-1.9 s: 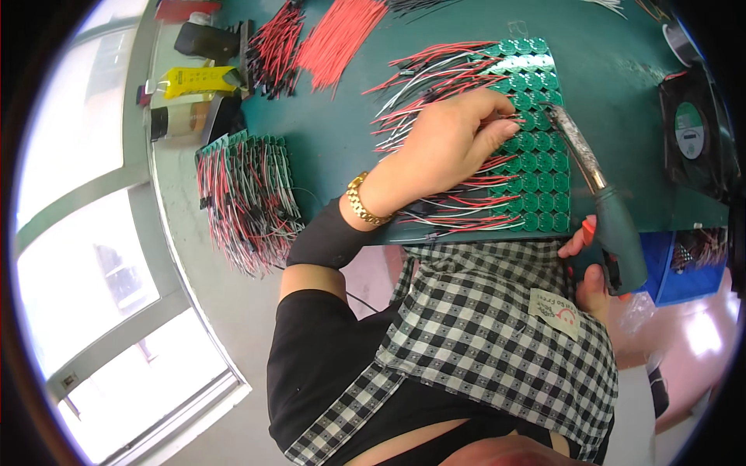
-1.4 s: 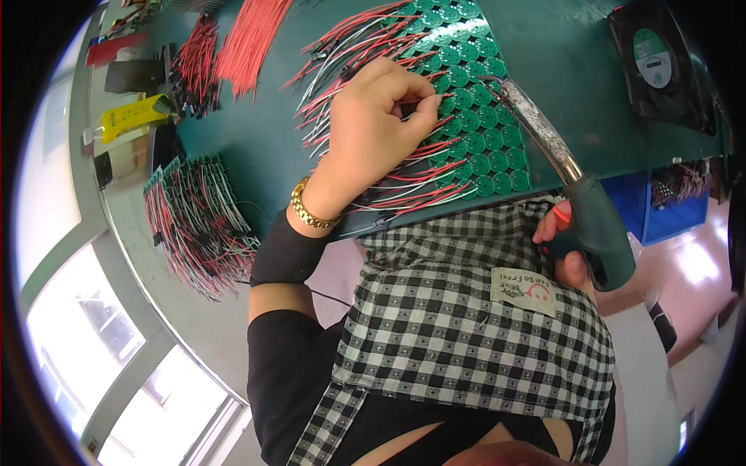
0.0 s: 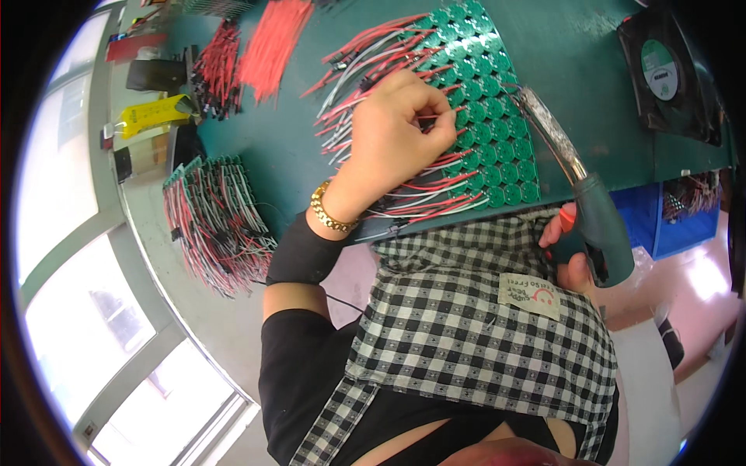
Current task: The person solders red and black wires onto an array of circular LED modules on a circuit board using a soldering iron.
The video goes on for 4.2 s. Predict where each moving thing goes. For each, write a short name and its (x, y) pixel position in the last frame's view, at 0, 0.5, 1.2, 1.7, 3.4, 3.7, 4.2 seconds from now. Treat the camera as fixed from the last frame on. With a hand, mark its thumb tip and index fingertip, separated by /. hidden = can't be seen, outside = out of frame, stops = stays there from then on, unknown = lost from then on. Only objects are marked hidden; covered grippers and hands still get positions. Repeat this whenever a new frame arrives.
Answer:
green soldering gun: (587, 188) (588, 182) (585, 183) (579, 179) (573, 202) (576, 197) (574, 219)
red wire: hidden hidden hidden (357, 39) (441, 126) (442, 123) (447, 143)
left hand: (447, 115)/(439, 113) (305, 23)/(298, 25) (274, 38)/(270, 38) (349, 45)/(345, 46) (442, 125)/(435, 123) (441, 123)/(434, 121) (452, 143)/(448, 141)
right hand: (574, 261)/(570, 201) (578, 261)/(567, 198) (573, 257)/(566, 203) (565, 254)/(560, 197) (554, 266)/(545, 237) (568, 272)/(560, 206) (561, 286)/(551, 234)

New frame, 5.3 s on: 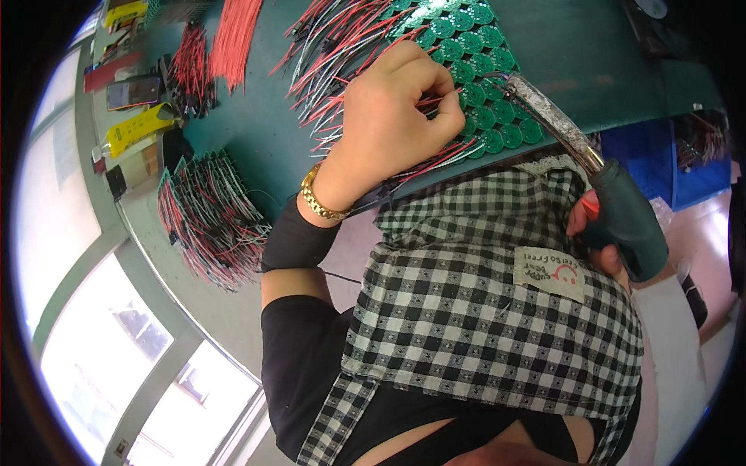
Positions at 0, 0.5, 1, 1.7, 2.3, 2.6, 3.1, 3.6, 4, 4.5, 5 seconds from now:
green soldering gun: (607, 178) (588, 168) (581, 169) (605, 177) (606, 172) (611, 170) (628, 178) (621, 192) (603, 192) (588, 176) (612, 184)
left hand: (447, 96)/(443, 94) (447, 94)/(440, 92) (446, 92)/(442, 92) (448, 95)/(442, 93) (448, 92)/(443, 91) (447, 90)/(442, 88) (458, 96)/(449, 92) (461, 112)/(455, 107) (456, 115)/(451, 110) stops
right hand: (602, 260)/(586, 181) (594, 251)/(576, 188) (587, 249)/(572, 202) (594, 262)/(581, 179) (606, 258)/(585, 176) (602, 254)/(587, 176) (607, 243)/(595, 178) (612, 258)/(596, 218) (605, 268)/(588, 204) (595, 244)/(578, 219) (592, 203)/(589, 202)

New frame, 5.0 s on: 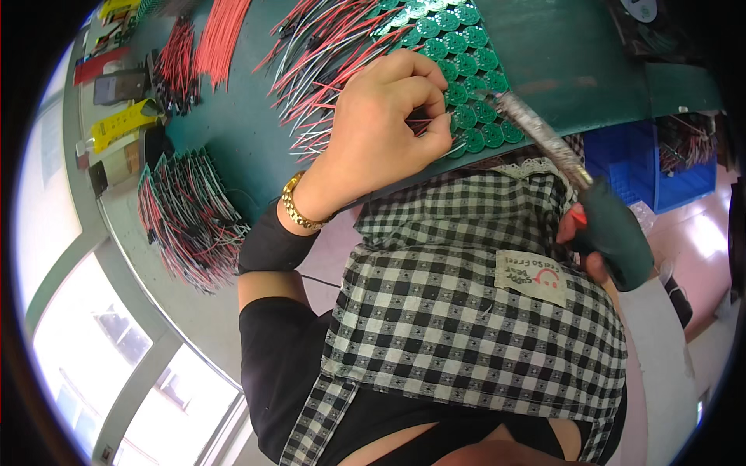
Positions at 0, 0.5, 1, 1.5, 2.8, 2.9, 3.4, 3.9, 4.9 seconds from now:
green soldering gun: (594, 193) (603, 186) (602, 181) (598, 178) (590, 176) (586, 176) (603, 174) (584, 198) (604, 202)
red wire: hidden hidden hidden hidden hidden (282, 17) (441, 114) (440, 133) (440, 140)
left hand: (437, 116)/(430, 112) (435, 120)/(428, 119) (436, 115)/(429, 109) outside (263, 13)/(255, 17) (279, 24)/(271, 28) (435, 117)/(435, 117) (436, 134)/(434, 134) (439, 134)/(436, 136)
right hand: (573, 213)/(570, 211) (587, 253)/(577, 199) (578, 253)/(567, 181) (584, 243)/(576, 181) (578, 248)/(568, 176) (576, 244)/(565, 180) (606, 250)/(579, 178) (586, 263)/(569, 198) (599, 270)/(585, 198)

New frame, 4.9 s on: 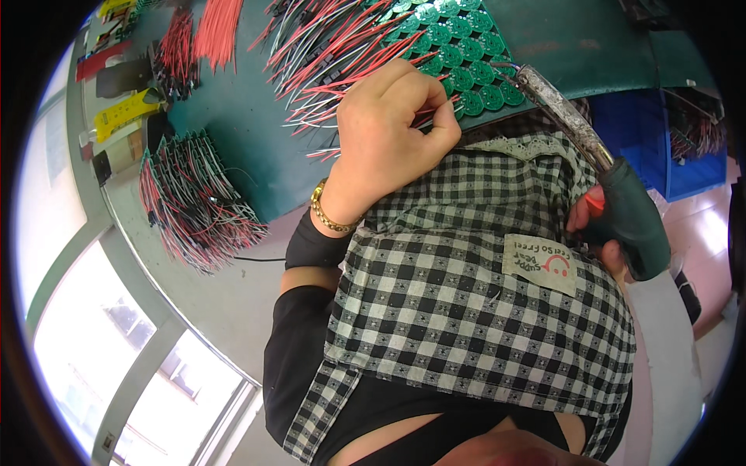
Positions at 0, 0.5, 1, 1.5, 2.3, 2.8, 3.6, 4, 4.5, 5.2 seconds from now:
green soldering gun: (615, 177) (612, 173) (617, 194) (621, 182) (647, 154) (672, 136) (634, 33) (627, 5) (601, 28) (663, 46)
left hand: (436, 102)/(432, 103) (439, 104)/(435, 105) (464, 112)/(461, 111) (214, 9)/(199, 17) outside (152, 16)/(153, 19) unknown
right hand: (611, 251)/(595, 174) (610, 245)/(590, 179) (608, 269)/(598, 194) (609, 255)/(598, 185) (634, 233)/(612, 161) (669, 230)/(636, 151) (664, 137)/(605, 61) (638, 122)/(600, 46) (612, 152)/(586, 74) (670, 165)/(622, 73)

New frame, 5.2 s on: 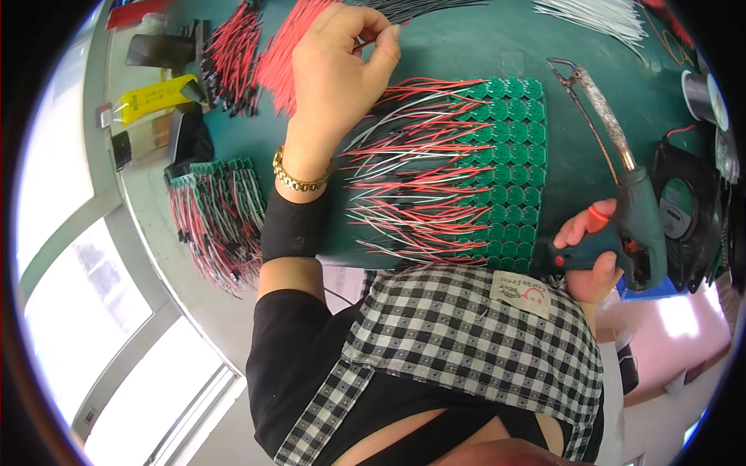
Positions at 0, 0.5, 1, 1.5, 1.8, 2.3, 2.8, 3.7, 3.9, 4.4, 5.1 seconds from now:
green soldering gun: (633, 179) (637, 172) (643, 179) (640, 170) (631, 165) (630, 165) (606, 187) (596, 193) (621, 194) (616, 188) (584, 200)
small bunch of black wires: hidden hidden hidden hidden hidden (409, 38) (460, 94) (469, 101) (468, 99) (468, 81) (454, 125)
left hand: (396, 32)/(387, 30) (336, 54)/(331, 49) outside outside outside (465, 48)/(456, 49) (472, 98)/(468, 89) (483, 108)/(479, 94) (481, 108)/(477, 96) (464, 85)/(469, 76) (468, 121)/(462, 120)
right hand: (614, 263)/(599, 197) (629, 254)/(602, 195) (626, 262)/(607, 197) (627, 257)/(599, 193) (621, 254)/(594, 192) (625, 251)/(595, 191) (596, 272)/(582, 217) (586, 282)/(579, 230) (596, 278)/(587, 225) (603, 271)/(584, 213) (578, 284)/(566, 226)

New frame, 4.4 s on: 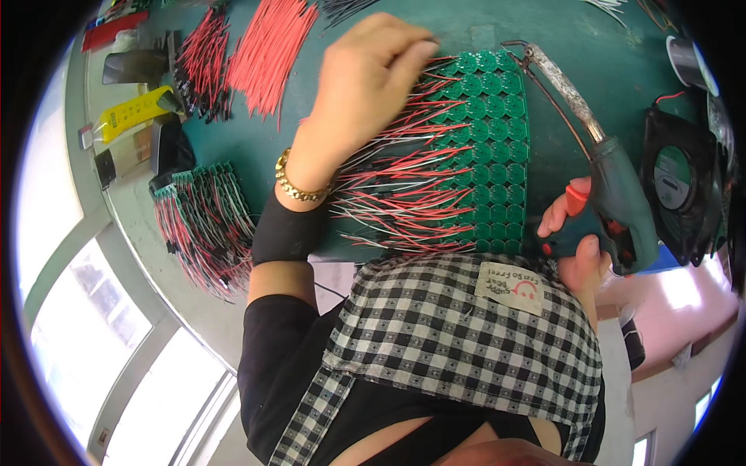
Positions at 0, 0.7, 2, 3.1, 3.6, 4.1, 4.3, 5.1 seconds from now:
green soldering gun: (606, 151) (571, 164) (586, 164) (555, 167) (580, 166) (587, 185) (569, 188) (542, 177)
small bunch of black wires: (428, 42) (419, 90) hidden (423, 104) (421, 104) (419, 105) (426, 113) (423, 107)
left hand: (423, 47)/(429, 36) (434, 85)/(427, 83) unknown
right hand: (593, 245)/(572, 178) (565, 258)/(552, 192) (568, 260)/(561, 194) (551, 246)/(542, 207) (562, 251)/(551, 199) (577, 263)/(560, 203) (565, 265)/(549, 209) (535, 254)/(530, 234)

